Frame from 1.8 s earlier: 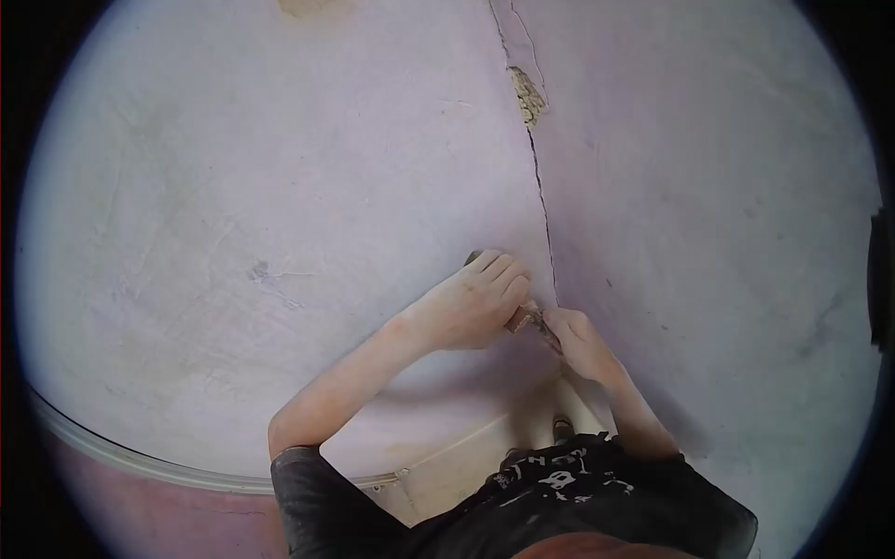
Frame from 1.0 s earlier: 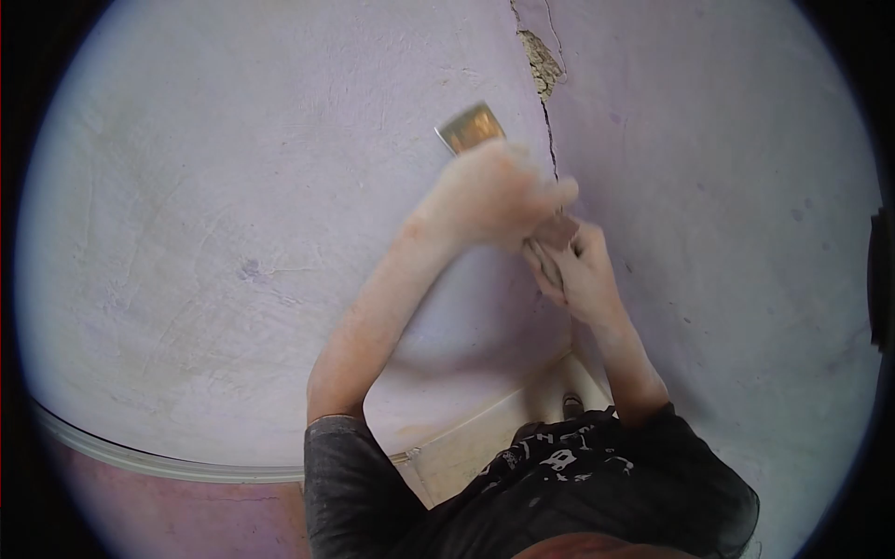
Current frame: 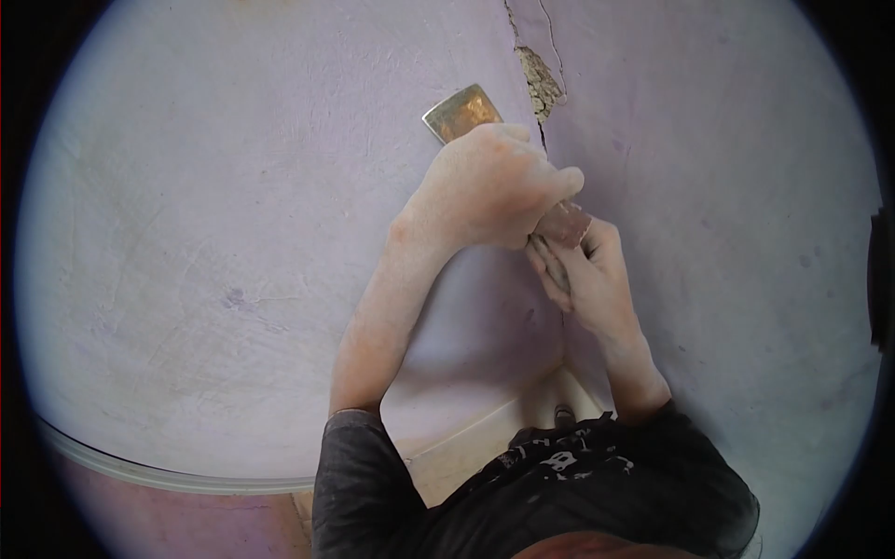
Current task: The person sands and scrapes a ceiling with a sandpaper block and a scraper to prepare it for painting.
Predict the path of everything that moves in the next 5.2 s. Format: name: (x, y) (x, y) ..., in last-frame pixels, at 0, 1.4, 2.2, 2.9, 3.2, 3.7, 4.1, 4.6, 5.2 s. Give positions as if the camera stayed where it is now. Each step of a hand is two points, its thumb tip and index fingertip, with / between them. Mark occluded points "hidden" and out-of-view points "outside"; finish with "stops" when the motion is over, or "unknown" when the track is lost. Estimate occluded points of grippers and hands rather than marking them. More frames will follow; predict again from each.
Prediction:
rusty metal scraper: (501, 173) (387, 223) (343, 212) (354, 251) (331, 240) (274, 196) (398, 316) (440, 419) (495, 536)
folded reddish-brown sandpaper: (561, 221) (454, 290) (415, 274) (428, 311) (410, 291) (355, 239) (444, 355) (459, 444) (466, 550)
left hand: (530, 221)/(540, 202) (428, 269)/(422, 264) (405, 264)/(384, 253) (410, 281)/(392, 268) (401, 281)/(378, 262) (359, 233)/(323, 221) (434, 335)/(431, 331) (462, 441)/(461, 427) (478, 554)/(463, 543)
right hand: (550, 224)/(542, 263) (428, 304)/(435, 323) (401, 305)/(400, 307) (392, 316)/(399, 339) (376, 317)/(385, 342) (346, 276)/(354, 295) (436, 365)/(445, 372) (464, 446)/(458, 445) (506, 557)/(495, 552)

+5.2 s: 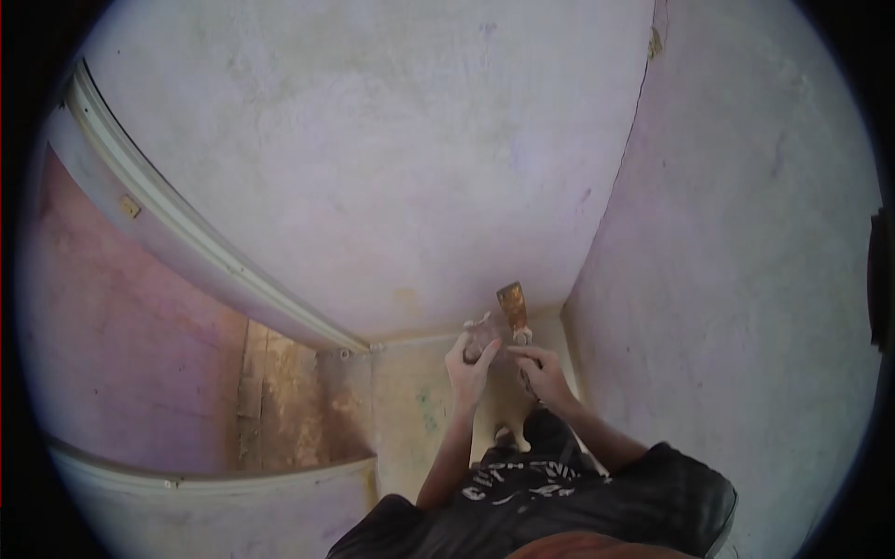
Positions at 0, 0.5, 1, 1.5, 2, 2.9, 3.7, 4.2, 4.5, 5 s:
rusty metal scraper: (519, 326) (523, 396) (552, 473) (521, 403) (416, 288) (433, 224) (478, 105) (468, 43) (448, 41) (444, 44)
folded reddish-brown sandpaper: (482, 335) (495, 427) (532, 493) (494, 422) (424, 317) (478, 278) (559, 123) (578, 25) outside outside
left hand: (494, 343)/(482, 328) (489, 419)/(494, 407) (516, 496)/(525, 482) (474, 430)/(468, 418) (408, 336)/(387, 316) (443, 234)/(459, 225) (520, 117)/(499, 108) (490, 55)/(485, 52) (462, 52)/(465, 43) (455, 51)/(459, 47)
right hand: (520, 355)/(507, 351) (510, 441)/(509, 429) (535, 506)/(533, 496) (511, 442)/(514, 442) (428, 331)/(433, 331) (471, 284)/(468, 278) (552, 138)/(546, 130) (573, 30)/(571, 6) outside outside

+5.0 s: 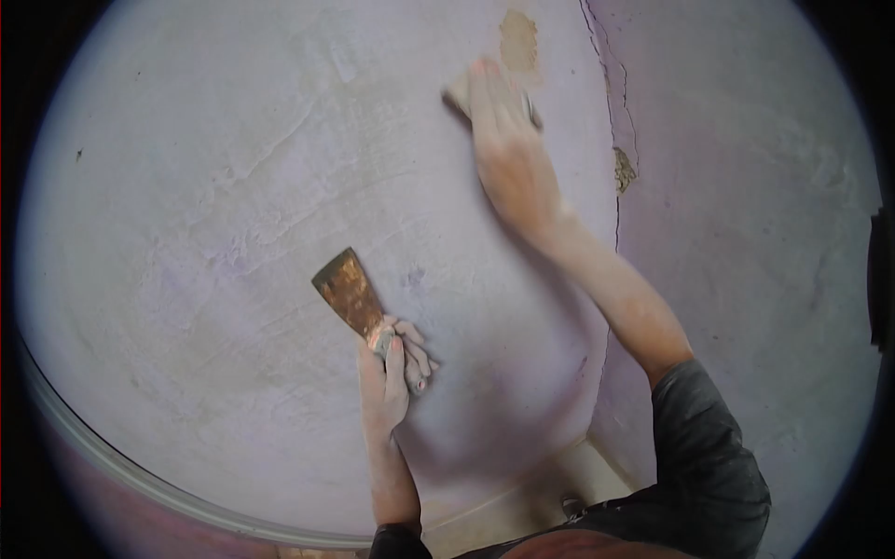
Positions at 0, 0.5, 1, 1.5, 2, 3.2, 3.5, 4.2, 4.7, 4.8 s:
rusty metal scraper: (372, 326) (371, 328) (372, 327) (371, 328) (372, 324) (362, 321) (360, 319) (354, 330) stops
folded reddish-brown sandpaper: (482, 101) (488, 53) (510, 148) (490, 29) (472, 195) (441, 68) (455, 113) (376, 126) outside outside
left hand: (390, 335)/(392, 320) (392, 337)/(391, 321) (391, 334)/(388, 314) (390, 337)/(389, 320) (397, 331)/(386, 313) (383, 328)/(378, 315) stops
right hand: (486, 123)/(486, 69) (487, 89)/(485, 44) (514, 167)/(506, 130) (488, 68)/(483, 25) (491, 177)/(478, 159) (462, 96)/(450, 53) (472, 127)/(457, 91) (432, 60)/(407, 42) (468, 5)/outside outside

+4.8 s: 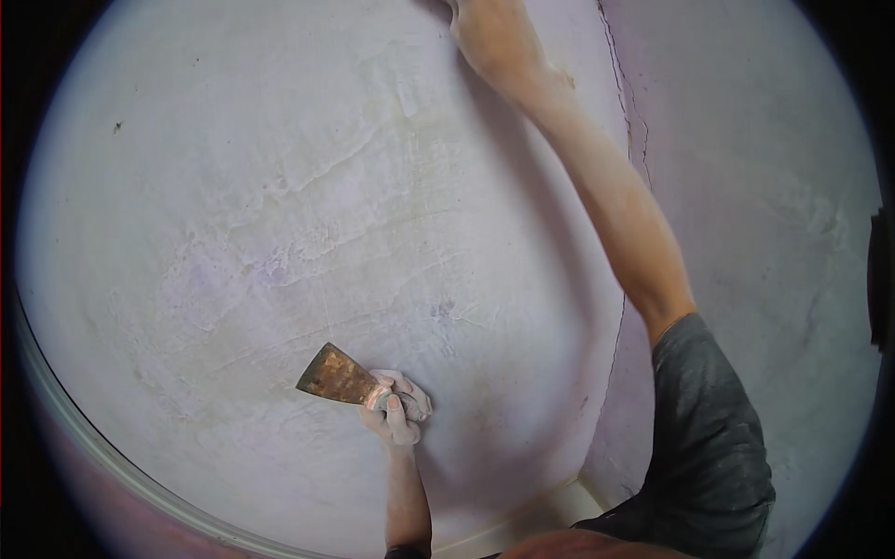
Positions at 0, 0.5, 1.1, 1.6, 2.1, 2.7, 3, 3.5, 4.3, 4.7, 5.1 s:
rusty metal scraper: (369, 391) (369, 390) (368, 397) (355, 398) (389, 364) (402, 370) (406, 370) (399, 370) (385, 369) (384, 371) (409, 366)
folded reddish-brown sandpaper: (450, 4) (457, 82) outside (461, 62) (461, 154) (494, 82) (475, 76) (481, 113) (447, 147) (429, 167) (370, 203)
left hand: (392, 396)/(387, 379) (389, 395)/(385, 380) (392, 399)/(382, 378) (372, 404)/(362, 390) (409, 362)/(398, 348) (424, 365)/(409, 348) (427, 367)/(407, 350) (424, 363)/(405, 348) (410, 359)/(387, 342) (407, 362)/(386, 349) (434, 357)/(411, 344)
right hand: (463, 22)/outside (484, 91)/(454, 70) (481, 9)/outside (476, 15)/(458, 1) (475, 173)/(458, 137) (504, 114)/(479, 86) (498, 107)/(475, 77) (504, 129)/(488, 96) (487, 4)/outside (453, 152)/(420, 150) (390, 221)/(362, 194)

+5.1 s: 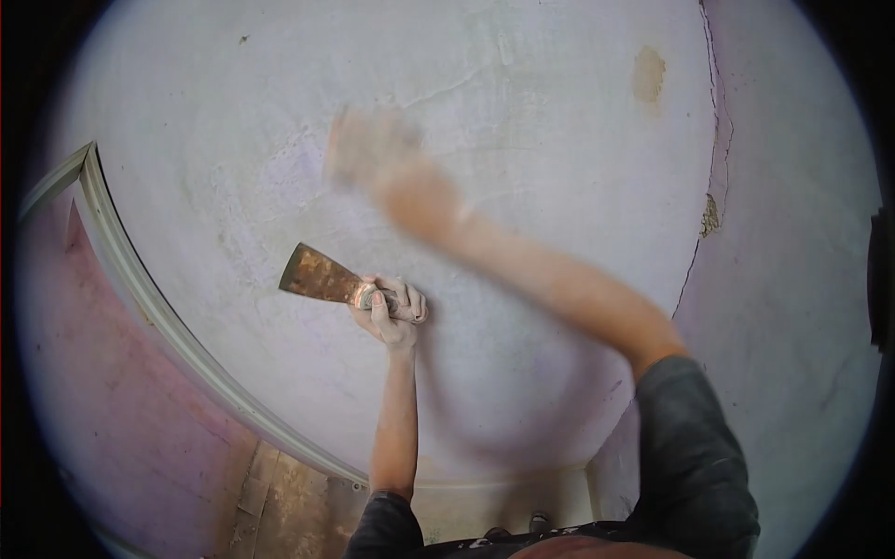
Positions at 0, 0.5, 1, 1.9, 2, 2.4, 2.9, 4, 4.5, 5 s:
rusty metal scraper: (354, 291) (380, 475) (435, 523) (496, 492) (506, 480) (552, 419) (537, 382) (542, 391) (547, 378) (540, 375)
folded reddish-brown sandpaper: (358, 150) (461, 464) (449, 544) (471, 510) (480, 496) (494, 421) (526, 389) hidden hidden hidden
left hand: (377, 294)/(370, 275) (391, 483)/(389, 481) (443, 536)/(448, 529) (476, 512)/(487, 494) (484, 498)/(496, 479) (501, 413)/(511, 398) (551, 381)/(556, 385) (548, 390)/(550, 399) (553, 368)/(563, 368) (540, 359)/(556, 368)
right hand: (383, 166)/(345, 142) (458, 462)/(455, 459) (442, 549)/(453, 531) (474, 520)/(478, 506) (484, 505)/(488, 490) (553, 432)/(541, 435) (544, 398)/(532, 407) (550, 402)/(543, 406) (550, 397)/(544, 393) (542, 398)/(538, 406)

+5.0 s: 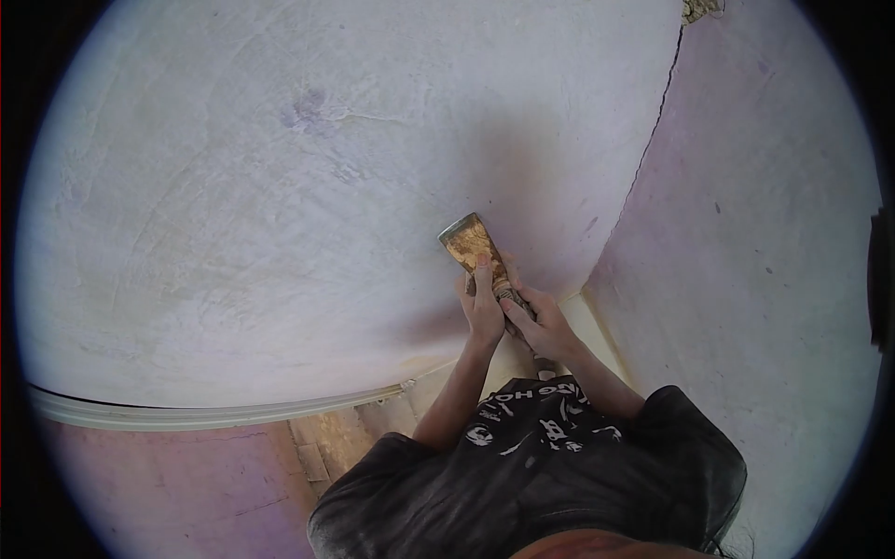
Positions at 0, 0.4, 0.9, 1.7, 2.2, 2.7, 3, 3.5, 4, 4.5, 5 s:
rusty metal scraper: (489, 273) (488, 274) (484, 260) (493, 276) (492, 268) (479, 240) (475, 246) (467, 251) (463, 233) (455, 235) (459, 248)
folded reddish-brown sandpaper: hidden hidden hidden hidden (522, 334) (511, 302) (509, 314) (502, 320) (501, 300) stops
left hand: (481, 256)/(508, 257) (478, 254)/(505, 261) (475, 245)/(502, 252) (477, 270)/(484, 286) (499, 302)/(503, 294) (504, 266)/(501, 262) (500, 275)/(495, 271) (499, 279)/(486, 280) (493, 261)/(481, 265) (492, 270)/(480, 269) (491, 271)/(481, 268)
right hand: (503, 303)/(501, 311) (503, 297)/(501, 317) (504, 290)/(500, 309) (508, 302)/(504, 317) (517, 296)/(516, 322) (510, 276)/(504, 303) (511, 287)/(495, 312) (502, 293)/(495, 325) (499, 279)/(498, 312) (492, 278)/(492, 317) (498, 277)/(498, 319)

